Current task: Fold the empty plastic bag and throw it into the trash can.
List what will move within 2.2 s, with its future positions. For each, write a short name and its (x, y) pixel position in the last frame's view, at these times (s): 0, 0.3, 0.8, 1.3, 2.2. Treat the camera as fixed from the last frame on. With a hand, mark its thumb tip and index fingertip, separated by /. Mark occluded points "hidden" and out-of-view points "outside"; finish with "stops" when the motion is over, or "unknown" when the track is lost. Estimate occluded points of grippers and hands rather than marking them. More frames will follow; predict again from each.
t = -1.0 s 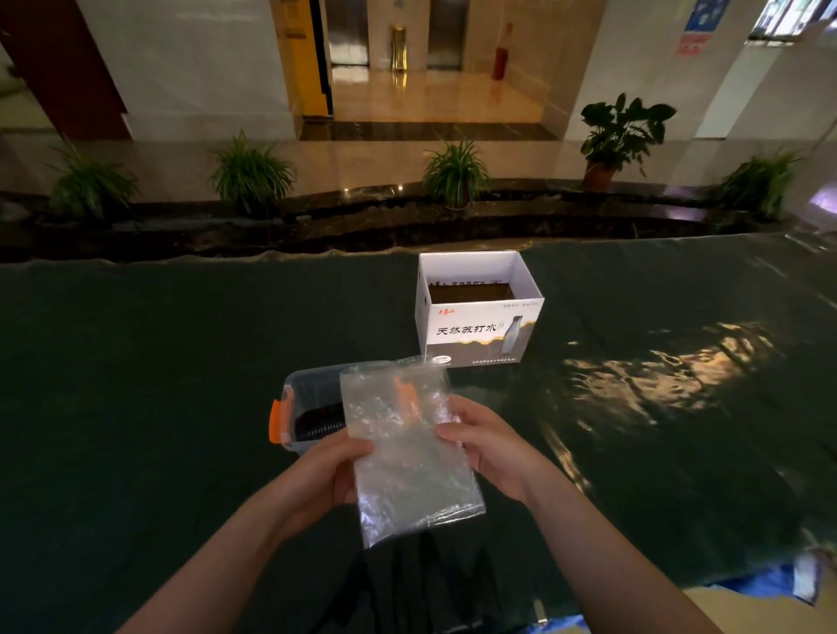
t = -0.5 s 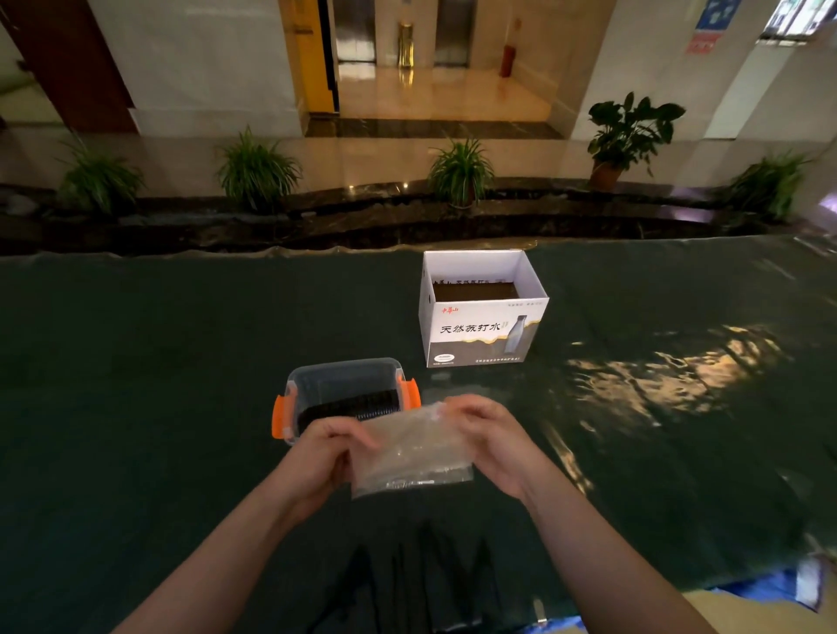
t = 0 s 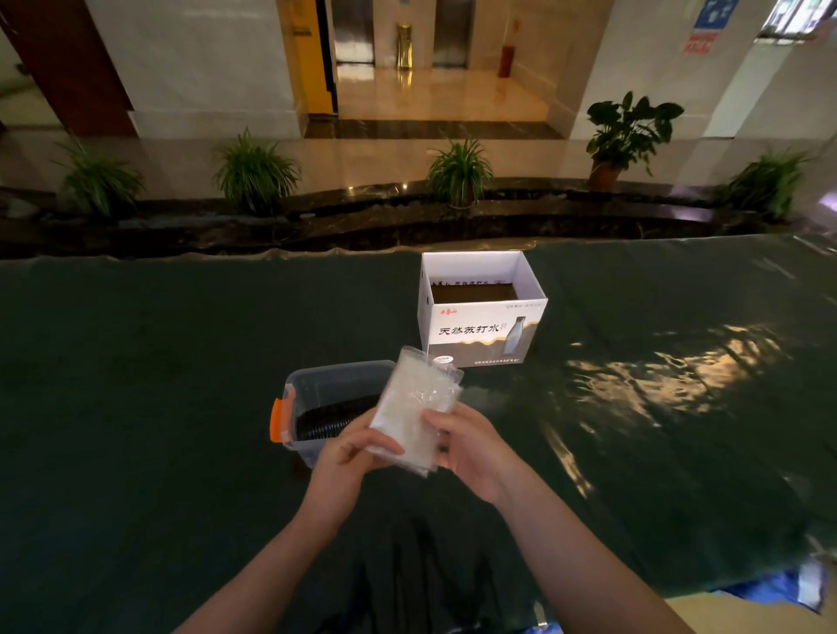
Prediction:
clear plastic bag: (416, 409) (411, 469) (472, 474) (594, 548) outside
left hand: (386, 449)/(400, 452) (402, 440)/(397, 419) (462, 452)/(455, 437) (572, 517)/(567, 511) (585, 597)/(597, 573)
right hand: (421, 416)/(414, 399) (416, 452)/(407, 434) (505, 517)/(501, 481) (638, 613)/(642, 606) outside

